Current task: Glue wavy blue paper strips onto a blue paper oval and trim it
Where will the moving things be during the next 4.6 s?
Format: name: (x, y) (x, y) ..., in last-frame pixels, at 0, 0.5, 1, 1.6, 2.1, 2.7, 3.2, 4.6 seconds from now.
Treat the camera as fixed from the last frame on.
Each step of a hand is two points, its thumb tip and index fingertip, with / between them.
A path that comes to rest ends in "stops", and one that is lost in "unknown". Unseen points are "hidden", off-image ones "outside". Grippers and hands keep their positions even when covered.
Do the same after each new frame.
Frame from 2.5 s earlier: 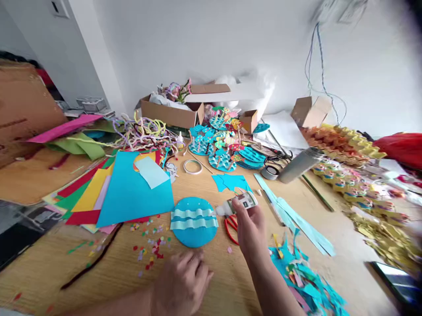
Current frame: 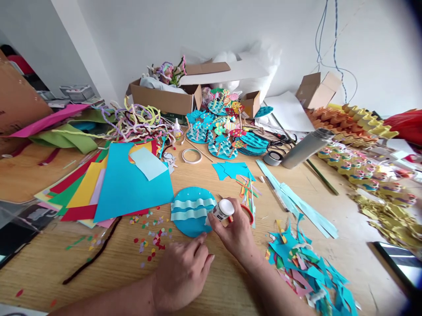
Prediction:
white glue bottle: (221, 212) (220, 212) (220, 212) (221, 212) (220, 213) (221, 213) (234, 209) (233, 207)
left hand: (209, 254)/(207, 257) (208, 252)/(205, 256) (206, 249)/(204, 252) stops
right hand: (211, 214)/(219, 209) (210, 215)/(218, 210) (211, 214)/(218, 211) (210, 215)/(217, 210) (211, 214)/(218, 212) (211, 215)/(219, 211) (222, 209)/(230, 207) (223, 209)/(231, 207)

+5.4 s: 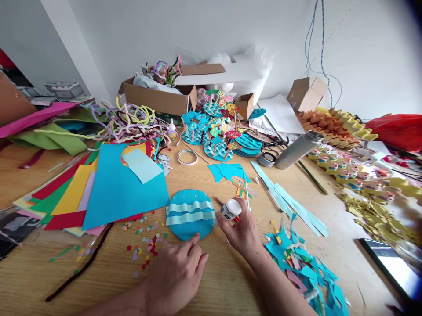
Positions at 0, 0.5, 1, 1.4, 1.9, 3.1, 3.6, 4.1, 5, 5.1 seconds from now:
white glue bottle: (229, 210) (223, 215) (207, 210) (208, 215) (203, 216) (204, 216) (193, 220) (189, 221) (232, 201) (231, 202)
left hand: (203, 254)/(201, 256) (205, 260)/(203, 259) (202, 259)/(199, 263) (202, 259)/(198, 259) (202, 261)/(198, 263) (200, 259)/(198, 263) (196, 268)/(198, 272) (199, 270)/(198, 274) (204, 266)/(196, 267) (204, 267)/(197, 266)
right hand: (220, 212)/(227, 210) (210, 216)/(219, 212) (195, 214)/(205, 212) (197, 217)/(206, 216) (193, 220)/(201, 216) (192, 219)/(202, 213) (180, 226)/(188, 218) (178, 228)/(184, 221) (227, 196)/(230, 199) (224, 198)/(228, 199)

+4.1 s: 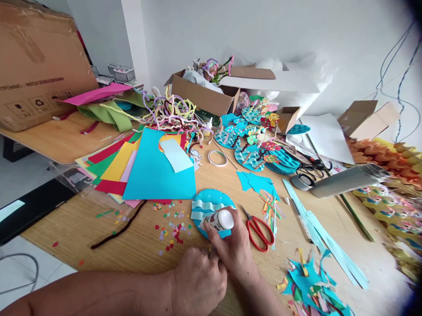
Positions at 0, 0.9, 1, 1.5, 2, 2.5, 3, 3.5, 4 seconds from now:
white glue bottle: (220, 221) (271, 215) (270, 216) (223, 223) (223, 222) (250, 215) (234, 220) (248, 219) (239, 220)
right hand: (208, 223)/(215, 219) (269, 208)/(268, 212) (264, 209)/(266, 212) (210, 226)/(219, 219) (209, 225)/(218, 219) (238, 213)/(245, 213) (222, 222)/(232, 219) (236, 217)/(247, 217) (229, 220)/(239, 219)

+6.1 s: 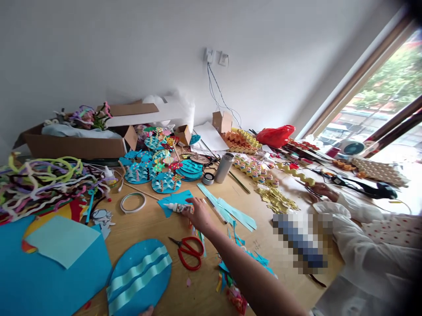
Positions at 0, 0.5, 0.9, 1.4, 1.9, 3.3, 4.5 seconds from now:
light blue paper strip: hidden (226, 212) (226, 207) (149, 263) (133, 272) (140, 276) (136, 281)
right hand: (186, 211)/(186, 203) (232, 211)/(236, 214) (232, 207)/(237, 212) (162, 254)/(169, 259) (144, 269)/(152, 271) (152, 265)/(155, 264) (143, 279)/(143, 280)

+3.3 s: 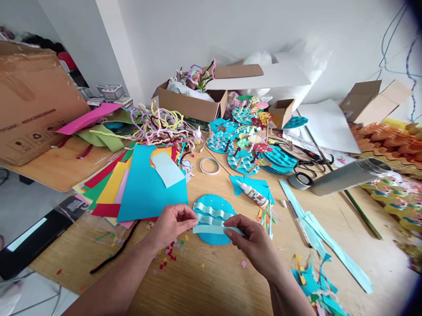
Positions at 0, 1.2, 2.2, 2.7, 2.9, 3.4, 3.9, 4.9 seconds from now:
light blue paper strip: (212, 229) (206, 228) stops
left hand: (200, 221)/(196, 220) (196, 222)/(197, 218) (182, 229)/(193, 226) (187, 231)/(195, 229) (189, 233)/(196, 230) stops
right hand: (225, 229)/(224, 229) (212, 232)/(211, 232) (211, 225)/(211, 233) stops

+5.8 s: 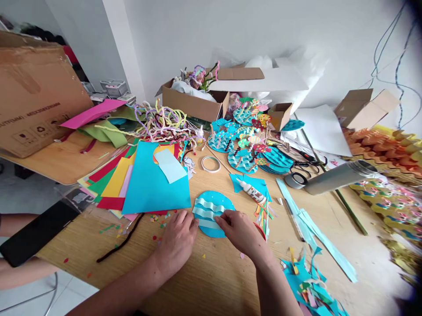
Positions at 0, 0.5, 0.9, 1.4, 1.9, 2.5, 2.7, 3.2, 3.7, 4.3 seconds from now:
light blue paper strip: (210, 224) (216, 226) (218, 227) (230, 227) (230, 226) (220, 224) (216, 223) (208, 226) stops
left hand: (193, 228)/(198, 221) (189, 229)/(200, 224) (205, 230)/(207, 220) (213, 224)/(223, 215) (215, 225)/(223, 215) (213, 226)/(223, 216) (212, 227)/(222, 216) (191, 230)/(203, 227) (191, 233)/(205, 228) (202, 227)/(200, 232)
right hand: (217, 217)/(221, 228) (231, 225)/(232, 229) (230, 225)/(229, 227) (235, 228)/(234, 228) (239, 221)/(238, 233) (220, 221)/(227, 229) (222, 224)/(221, 230) (217, 227)/(220, 237) (214, 228)/(213, 231) (211, 223)/(211, 227)

